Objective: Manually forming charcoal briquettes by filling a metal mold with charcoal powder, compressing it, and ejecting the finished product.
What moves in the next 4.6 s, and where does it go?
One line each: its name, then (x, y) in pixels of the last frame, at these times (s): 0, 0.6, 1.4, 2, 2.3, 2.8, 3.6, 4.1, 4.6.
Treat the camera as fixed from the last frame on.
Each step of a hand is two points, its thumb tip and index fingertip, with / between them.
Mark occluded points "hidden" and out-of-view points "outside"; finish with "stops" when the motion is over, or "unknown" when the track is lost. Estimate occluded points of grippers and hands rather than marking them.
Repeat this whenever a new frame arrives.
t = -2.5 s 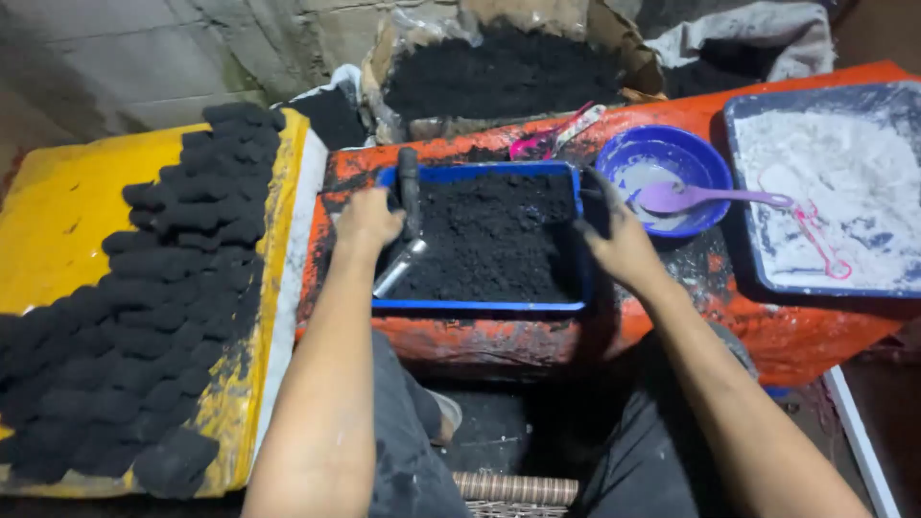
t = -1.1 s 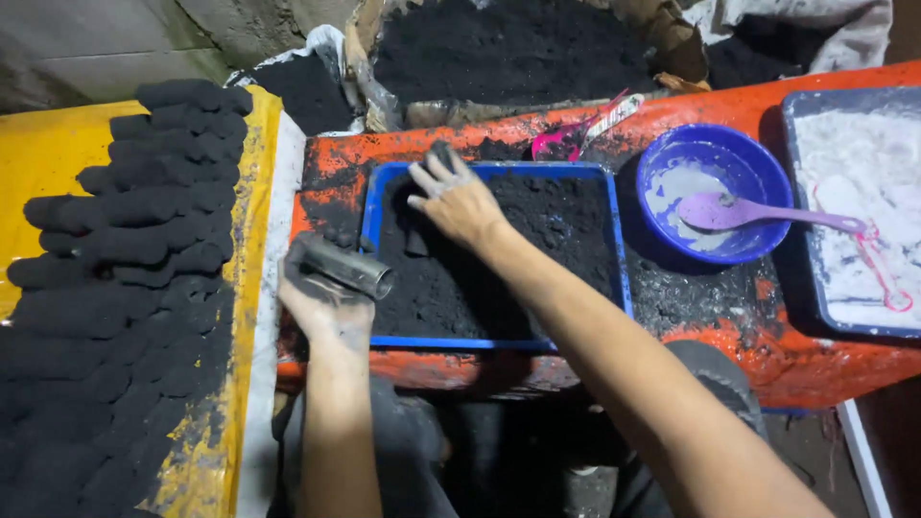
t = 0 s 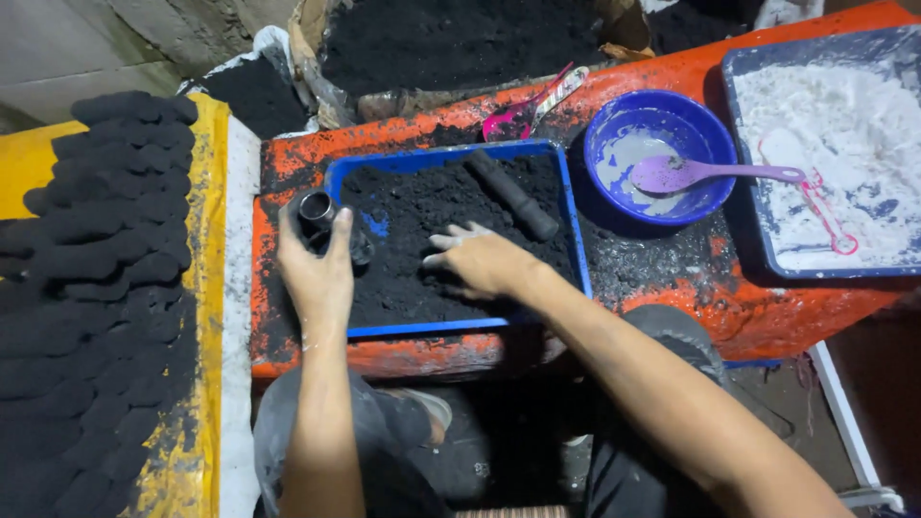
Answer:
metal tube mold: (317, 219) (348, 220) (400, 228) (436, 239) (431, 237) (393, 222) (436, 233) (425, 243) (415, 233)
left hand: (343, 212)/(311, 198) (377, 220)/(343, 205) (425, 232)/(395, 211) (457, 247)/(431, 219) (451, 246)/(427, 215) (359, 223)/(379, 224) (455, 242)/(425, 214) (438, 243)/(424, 219) (435, 240)/(416, 226)
right hand: (453, 295)/(427, 265) (473, 302)/(449, 257) (475, 199)/(479, 217) (476, 132)/(462, 155) (481, 146)/(467, 160) (512, 143)/(497, 156) (449, 148)/(433, 171) (404, 242)/(395, 215) (466, 311)/(457, 242)

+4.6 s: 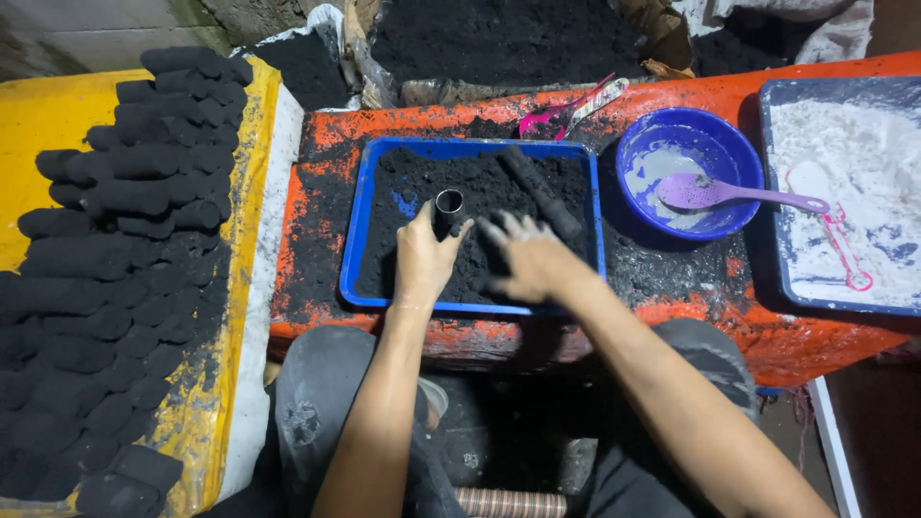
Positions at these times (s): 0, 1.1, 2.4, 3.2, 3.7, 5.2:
metal tube mold: (448, 211) (460, 216) stops
left hand: (467, 219)/(450, 204) (469, 232)/(450, 206) stops
right hand: (487, 291)/(486, 226) (497, 124)/(471, 138) (501, 203)/(508, 201) (471, 140)/(442, 156) (471, 221)/(467, 205) (497, 118)/(467, 145)

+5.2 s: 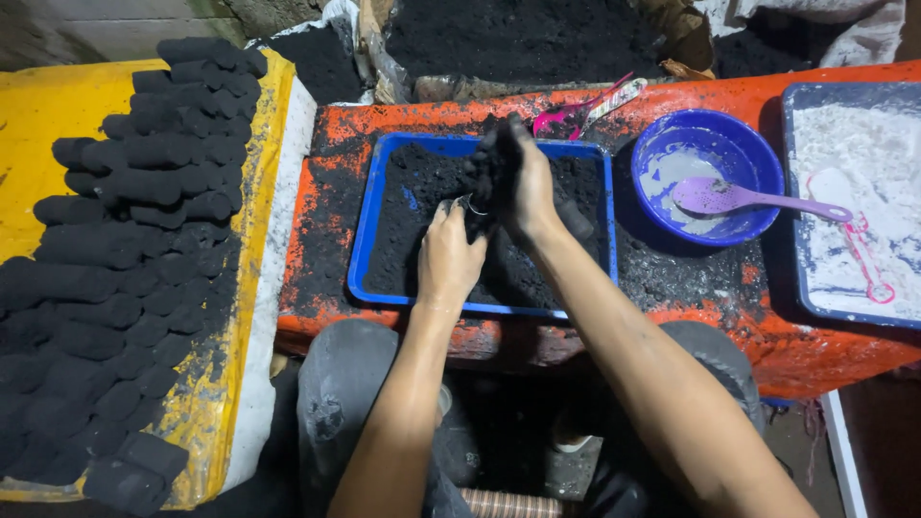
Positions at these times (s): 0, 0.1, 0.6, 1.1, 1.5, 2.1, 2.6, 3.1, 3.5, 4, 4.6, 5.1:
left hand: (485, 233)/(464, 204) (485, 232)/(464, 204) (480, 231)/(454, 206) (485, 225)/(457, 207) (492, 227)/(460, 207) (487, 237)/(465, 207) (480, 235)/(461, 213) (482, 235)/(468, 224) (478, 231)/(464, 216) (486, 231)/(470, 215) (485, 230)/(470, 216) (480, 235)/(468, 226)
right hand: (517, 116)/(484, 143) (479, 134)/(462, 134) (493, 188)/(491, 185) (511, 287)/(501, 257) (536, 192)/(528, 198) (510, 121)/(476, 147) (485, 227)/(486, 222) (475, 216)/(504, 221) (486, 211)/(492, 181) (486, 205)/(513, 212) (486, 206)/(502, 205) (477, 218)/(505, 223)

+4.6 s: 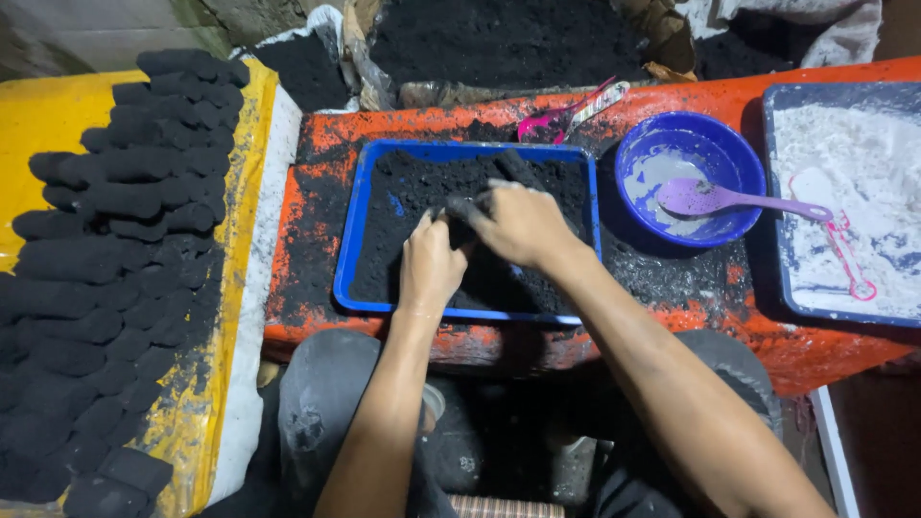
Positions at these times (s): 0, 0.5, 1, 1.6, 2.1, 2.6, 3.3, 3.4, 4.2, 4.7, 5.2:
black plunger rod: (521, 173) (521, 173) (521, 173) (521, 173) (521, 173) (521, 173) (521, 173) (521, 173) (525, 196) (529, 195) (491, 184)
left hand: (466, 235)/(452, 221) (462, 240)/(450, 231) (458, 230)/(453, 221) (456, 231)/(441, 217) (464, 241)/(438, 209) (465, 235)/(445, 216) (476, 236)/(440, 209) (477, 236)/(442, 209) (479, 236)/(441, 209) (481, 239)/(448, 216) (483, 241)/(453, 214)
right hand: (466, 211)/(483, 209) (457, 223)/(487, 227) (451, 228)/(471, 220) (440, 214)/(460, 205) (446, 224)/(477, 235) (450, 232)/(471, 219) (572, 211)/(578, 194) (562, 227)/(570, 200) (562, 226)/(568, 167) (555, 203)/(568, 172) (498, 176)/(520, 140)

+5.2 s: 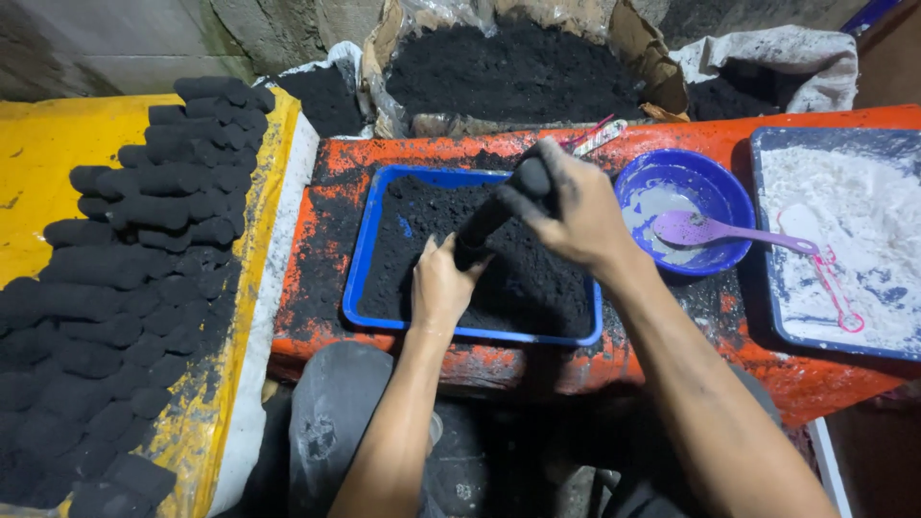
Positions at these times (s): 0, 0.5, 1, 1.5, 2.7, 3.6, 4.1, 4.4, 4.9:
metal tube mold: (466, 252) (465, 251) (469, 256) (467, 251) (454, 247) (458, 255) (492, 264) (501, 248) (478, 276)
black plunger rod: (504, 206) (487, 203) (464, 215) (458, 224) (450, 223) (443, 227) (562, 271) (544, 320) (513, 362)
left hand: (488, 262)/(460, 236) (480, 262)/(457, 237) (488, 255)/(465, 251) (484, 252)/(460, 252) (474, 250)/(461, 249) (478, 257)/(465, 259) (467, 260)/(449, 240) (472, 223)/(460, 215) (459, 231)/(444, 250)
right hand: (505, 201)/(526, 170) (489, 187)/(519, 168) (476, 213)/(490, 193) (451, 214)/(480, 205) (433, 196)/(439, 203) (446, 217)/(446, 202) (583, 258)/(587, 250) (557, 338)/(559, 318) (509, 376)/(524, 360)

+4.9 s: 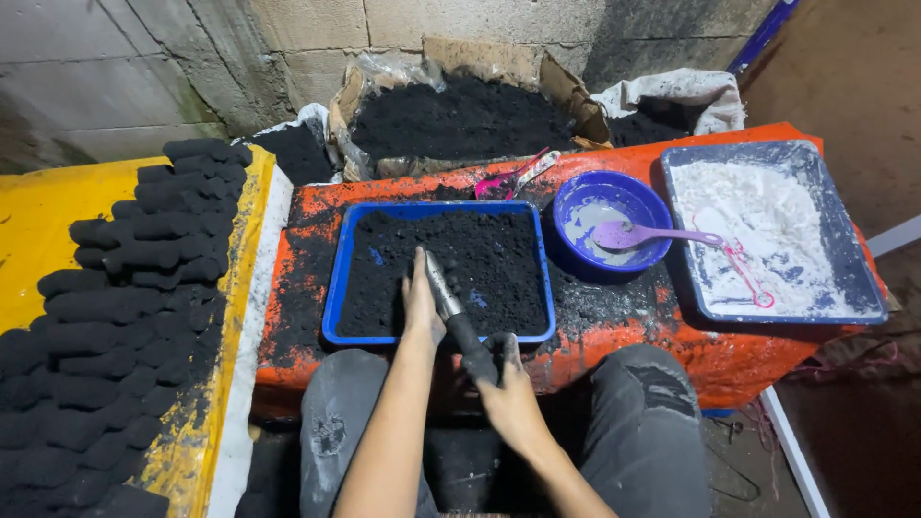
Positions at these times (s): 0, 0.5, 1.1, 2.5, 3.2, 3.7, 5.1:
metal tube mold: (439, 286) (443, 298) (452, 304) (444, 272) (446, 272) (440, 264) (399, 273)
black plunger rod: (472, 350) (476, 353) (478, 349) (365, 294) (364, 294) (361, 292) (370, 290)
cylindrical charcoal briquette: hidden hidden (429, 256) (473, 261) (475, 259) (484, 252) (456, 251)
left hand: (419, 249)/(410, 271) (449, 269)/(446, 280) (461, 273)/(462, 287) (444, 295)/(444, 265) (445, 293)/(445, 262) (442, 286)/(437, 254) (463, 265)/(454, 233)
right hand: (472, 367)/(484, 352) (476, 365)/(513, 329) (467, 341)/(481, 335) (464, 268)/(460, 259) (467, 271)/(459, 262) (472, 258)/(470, 250) (462, 251)/(461, 240)

